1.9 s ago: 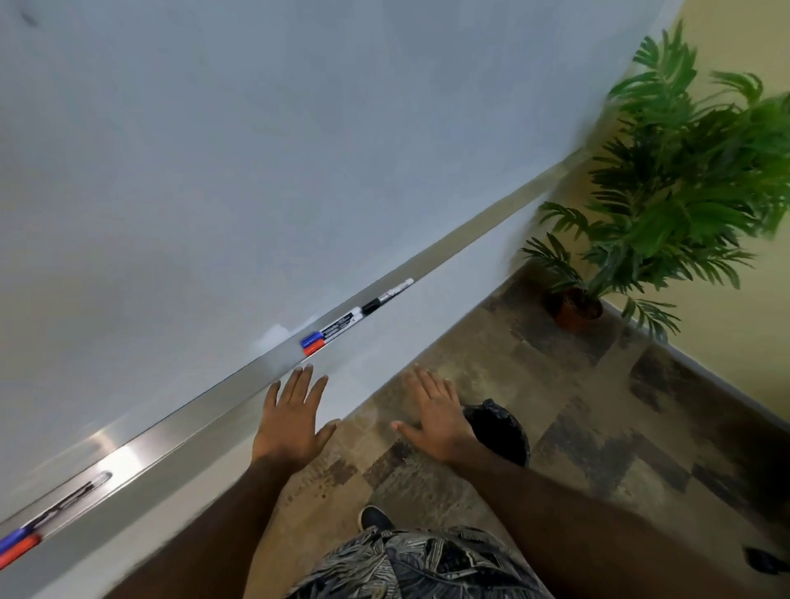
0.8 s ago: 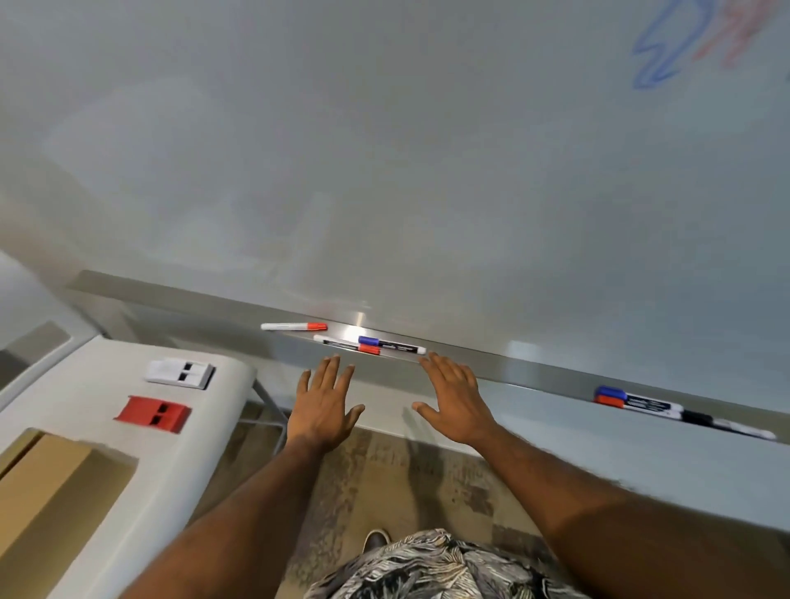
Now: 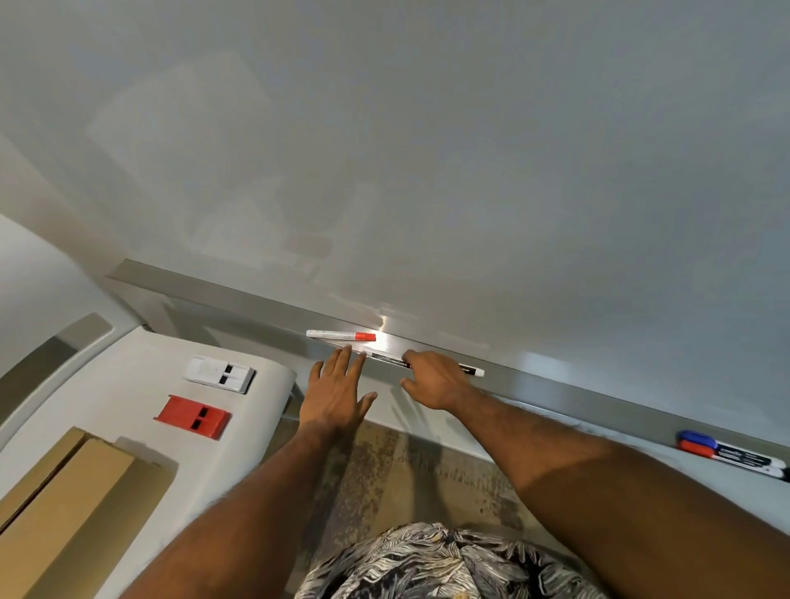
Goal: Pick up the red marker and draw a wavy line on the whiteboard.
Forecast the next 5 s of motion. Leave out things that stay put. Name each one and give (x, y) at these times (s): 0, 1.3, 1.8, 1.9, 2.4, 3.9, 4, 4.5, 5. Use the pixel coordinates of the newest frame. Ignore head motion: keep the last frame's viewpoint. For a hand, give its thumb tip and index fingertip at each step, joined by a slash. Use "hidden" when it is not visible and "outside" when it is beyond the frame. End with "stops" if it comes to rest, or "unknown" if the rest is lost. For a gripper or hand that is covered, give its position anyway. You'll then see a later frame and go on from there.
red marker with white barrel and black label: (386, 358) (473, 369) (535, 395) (552, 398) (586, 408) (731, 283) (756, 262) outside (777, 99)
red marker cap: hidden (449, 389) (509, 398) (525, 400) (593, 409) (607, 415) stops
left hand: (379, 388)/(361, 348) (448, 379)/(455, 390) (533, 403)/(529, 415) (551, 405)/(544, 421) (607, 410)/(601, 410) (668, 241)/(698, 200) (704, 177)/(742, 120) outside outside
right hand: (400, 377)/(407, 360) (469, 372)/(467, 376) (542, 405)/(527, 415) (559, 408)/(545, 418) (627, 412)/(618, 414) outside outside outside outside

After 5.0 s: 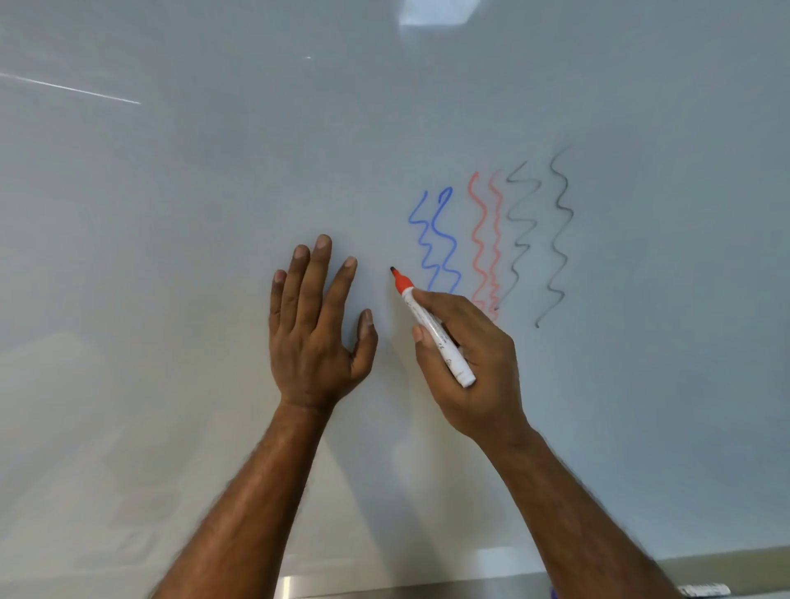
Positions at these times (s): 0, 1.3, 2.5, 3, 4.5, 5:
red marker with white barrel and black label: (433, 329) (428, 341) (533, 539) outside outside outside
left hand: (359, 305)/(341, 258) (363, 326)/(341, 276) (427, 596)/(428, 535) outside outside/(576, 581) outside
right hand: (428, 326)/(427, 293) (412, 339)/(408, 291) (508, 532)/(500, 519) outside/(519, 596) outside outside

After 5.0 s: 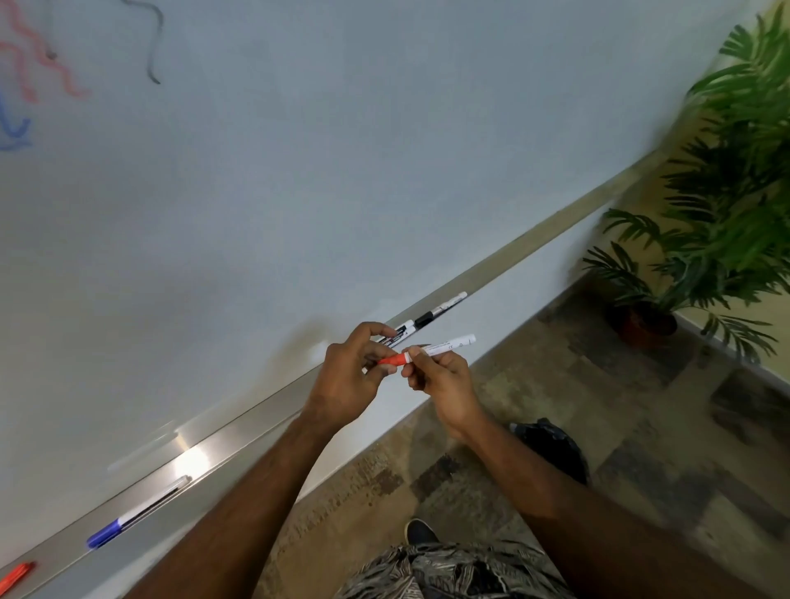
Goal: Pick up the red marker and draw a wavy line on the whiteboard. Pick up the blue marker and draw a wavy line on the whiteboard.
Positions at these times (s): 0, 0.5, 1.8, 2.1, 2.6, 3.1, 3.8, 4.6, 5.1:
red marker with white barrel and black label: (427, 351) (486, 397) hidden hidden hidden hidden hidden hidden hidden
blue marker with white barrel: (140, 511) (140, 511) (140, 511) (140, 511) (140, 511) (140, 511) (140, 511) (156, 503) (118, 503)
red marker cap: (388, 361) (465, 389) hidden hidden hidden hidden hidden hidden hidden
blue marker cap: (102, 535) (102, 535) (102, 535) (102, 535) (102, 535) (102, 535) (102, 535) (97, 539) (45, 543)
left hand: (395, 365)/(395, 335) (470, 394)/(481, 377) (469, 418)/(460, 379) (444, 413)/(431, 368) (350, 437)/(321, 390) (211, 519)/(157, 486) outside (3, 593)/outside (25, 544)/(33, 534)
right hand: (415, 349)/(403, 357) (480, 405)/(482, 390) (543, 434)/(563, 396) (491, 421)/(506, 376) (364, 421)/(371, 370) (237, 487)/(231, 429) (142, 542)/(128, 490) (120, 537)/(119, 518) (69, 538)/(74, 522)

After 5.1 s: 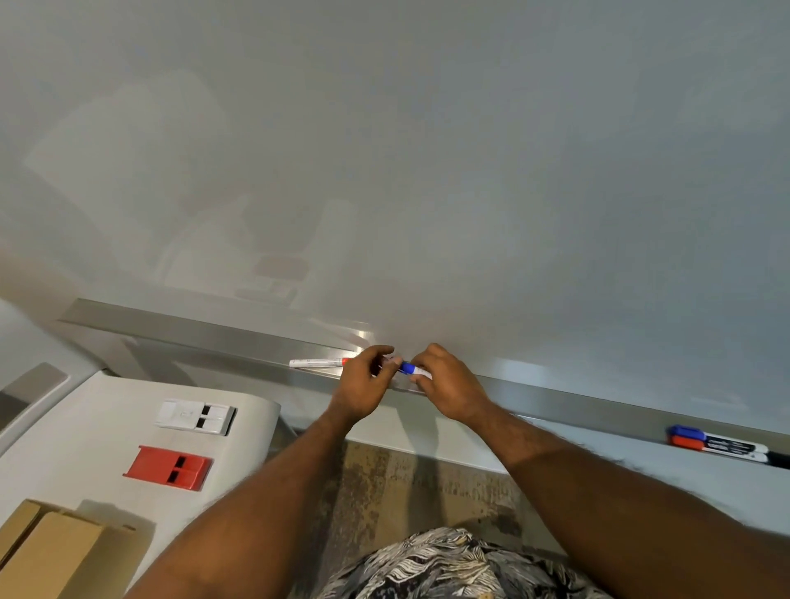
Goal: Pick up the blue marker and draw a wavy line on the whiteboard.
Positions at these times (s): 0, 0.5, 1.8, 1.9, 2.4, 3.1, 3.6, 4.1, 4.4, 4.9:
blue marker with white barrel: (422, 372) (427, 364) (535, 399) (539, 399) (544, 395) (698, 297) outside outside outside (737, 225)
blue marker cap: (406, 367) (417, 357) (479, 395) (479, 397) (500, 403) (604, 424) stops
left hand: (397, 357)/(394, 352) (410, 344)/(417, 353) (475, 401)/(474, 394) (475, 401)/(475, 395) (503, 402)/(493, 379) (681, 219)/(703, 134) outside outside outside outside
right hand: (411, 374)/(412, 364) (412, 362)/(413, 355) (537, 398)/(531, 388) (543, 400)/(537, 389) (547, 393)/(543, 379) (778, 274)/(766, 241) outside outside outside outside

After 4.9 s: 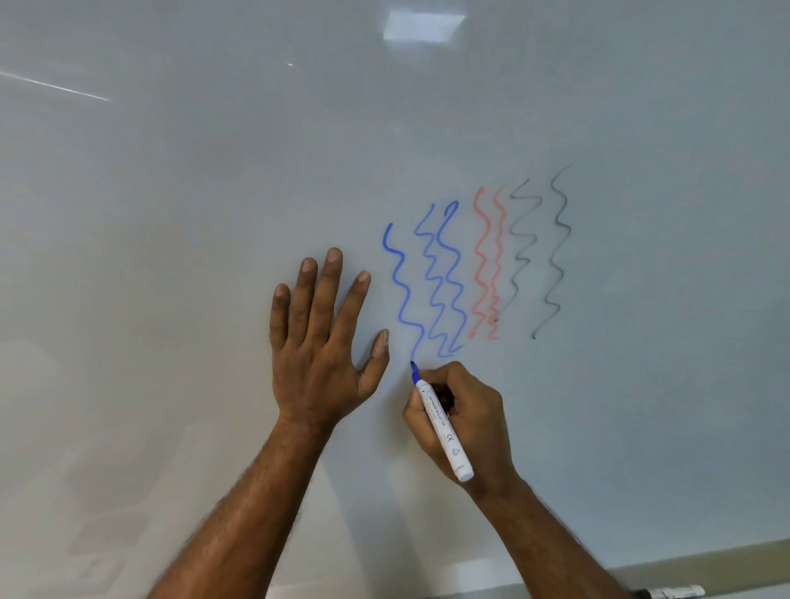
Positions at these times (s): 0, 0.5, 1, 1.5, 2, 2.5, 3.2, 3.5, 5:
blue marker with white barrel: (441, 422) (398, 315) (425, 401) (463, 483) (497, 572) outside outside outside outside
left hand: (378, 324)/(353, 272) (378, 336)/(351, 279) (373, 359)/(347, 309) (378, 461)/(353, 406) outside/(379, 575) outside outside outside outside/(549, 578)
right hand: (416, 383)/(422, 383) (371, 287)/(376, 267) (399, 372)/(403, 359) (423, 464)/(428, 450) (468, 565)/(466, 557) outside outside outside outside

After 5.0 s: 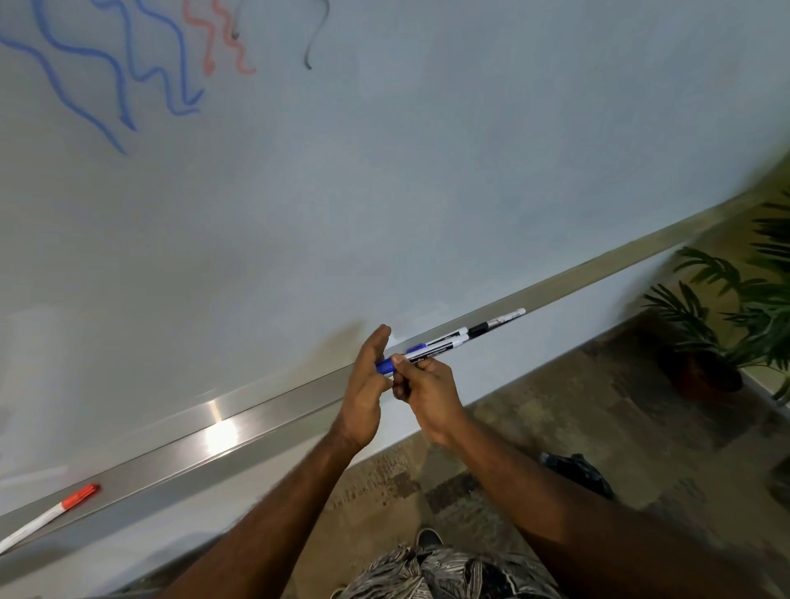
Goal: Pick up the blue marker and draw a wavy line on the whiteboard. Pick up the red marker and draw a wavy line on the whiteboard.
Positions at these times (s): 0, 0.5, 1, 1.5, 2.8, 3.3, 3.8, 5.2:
blue marker with white barrel: (417, 356) (477, 341) (502, 311) (494, 304) (487, 309) stops
red marker with white barrel: (47, 517) (47, 517) (47, 517) (47, 517) (47, 517) (47, 517) (67, 508) (244, 412)
blue marker cap: (385, 367) (455, 357) (479, 321) (477, 315) (468, 317) stops
left hand: (391, 379)/(390, 332) (408, 355)/(400, 343) (427, 353)/(421, 339) (423, 350)/(419, 338) (311, 422)/(281, 391) (175, 507)/(131, 478) (57, 512)/(58, 498) (184, 412)/(184, 399)
right hand: (396, 358)/(392, 370) (463, 343)/(463, 340) (487, 308)/(520, 304) (484, 303)/(501, 300) (328, 422)/(325, 379) (212, 505)/(200, 442) (180, 512)/(165, 465) (202, 426)/(204, 421)

